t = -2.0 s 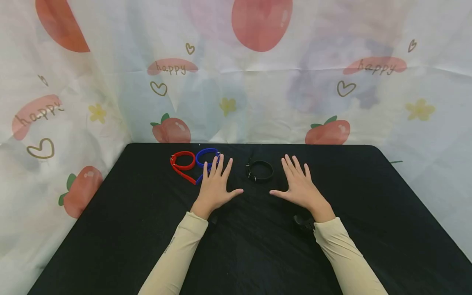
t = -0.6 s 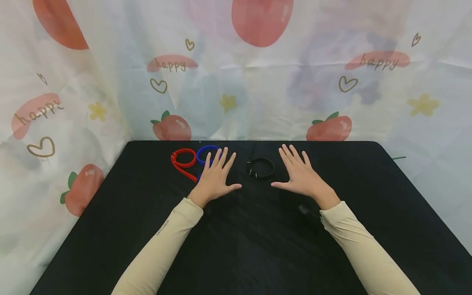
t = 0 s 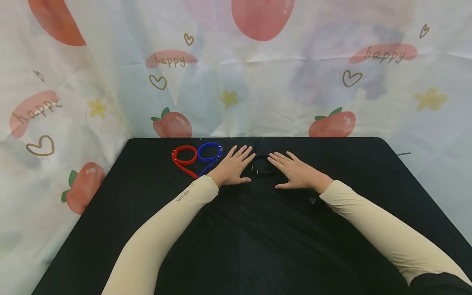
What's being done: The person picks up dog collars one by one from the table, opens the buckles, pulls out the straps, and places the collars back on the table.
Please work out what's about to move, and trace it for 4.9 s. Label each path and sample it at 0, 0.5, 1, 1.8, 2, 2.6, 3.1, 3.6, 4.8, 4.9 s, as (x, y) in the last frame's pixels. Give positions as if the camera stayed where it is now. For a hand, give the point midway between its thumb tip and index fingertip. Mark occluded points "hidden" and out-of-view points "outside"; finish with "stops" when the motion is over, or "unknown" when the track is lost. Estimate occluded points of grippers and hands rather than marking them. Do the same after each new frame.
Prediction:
black dog collar: (262, 165) (262, 165) (264, 168) (260, 158) (259, 160) (258, 164) (254, 165) (253, 166) (253, 171) (253, 172)
right hand: (279, 173) (277, 176) (282, 176) (278, 166) (278, 166) (274, 167) (268, 163) (266, 164) (265, 173) (266, 173)

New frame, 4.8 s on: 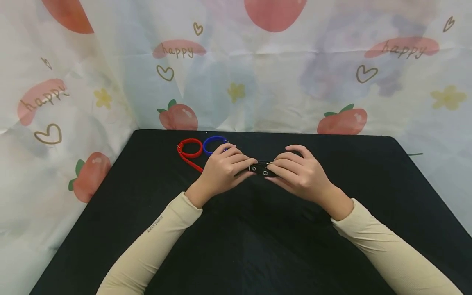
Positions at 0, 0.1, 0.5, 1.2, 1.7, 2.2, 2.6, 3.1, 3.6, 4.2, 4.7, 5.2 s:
left hand: (263, 165) (264, 166) (266, 166) (263, 165) (261, 163) (266, 170) (257, 165) (271, 172) (268, 170) (270, 170) (265, 167) (263, 168)

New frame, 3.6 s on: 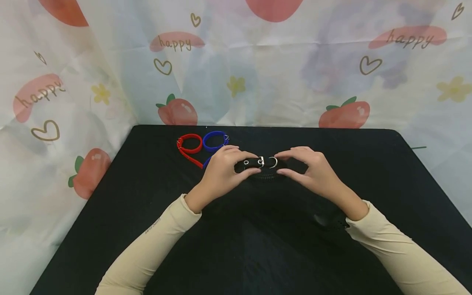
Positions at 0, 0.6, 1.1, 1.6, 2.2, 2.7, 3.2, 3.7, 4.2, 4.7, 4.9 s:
left hand: (268, 166) (270, 166) (265, 164) (263, 164) (259, 170) (260, 169) (260, 173) (262, 166) (260, 169) (266, 167) (266, 167)
right hand: (283, 164) (281, 165) (279, 164) (280, 165) (277, 171) (277, 169) (277, 171) (275, 167) stops

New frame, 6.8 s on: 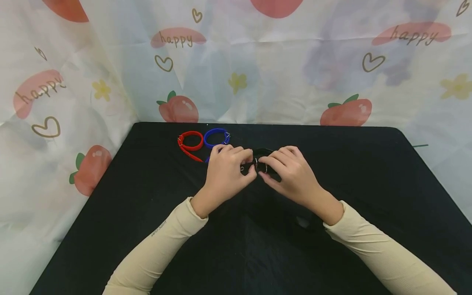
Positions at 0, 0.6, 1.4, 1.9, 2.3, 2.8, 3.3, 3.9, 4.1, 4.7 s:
left hand: (258, 164) (261, 164) (263, 164) (264, 170) (263, 170) (259, 169) (257, 173) (264, 168) (268, 169) (268, 170)

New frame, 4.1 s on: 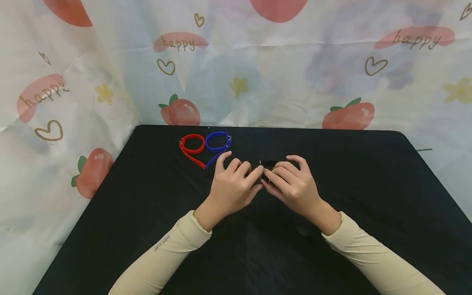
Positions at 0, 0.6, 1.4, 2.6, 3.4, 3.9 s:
black dog collar: (265, 168) (264, 174) (268, 181) (267, 170) (264, 173) (264, 174)
left hand: (270, 173) (270, 174) (265, 181) (271, 171) (269, 172) (267, 172)
right hand: (272, 173) (275, 175) (278, 181) (274, 170) stops

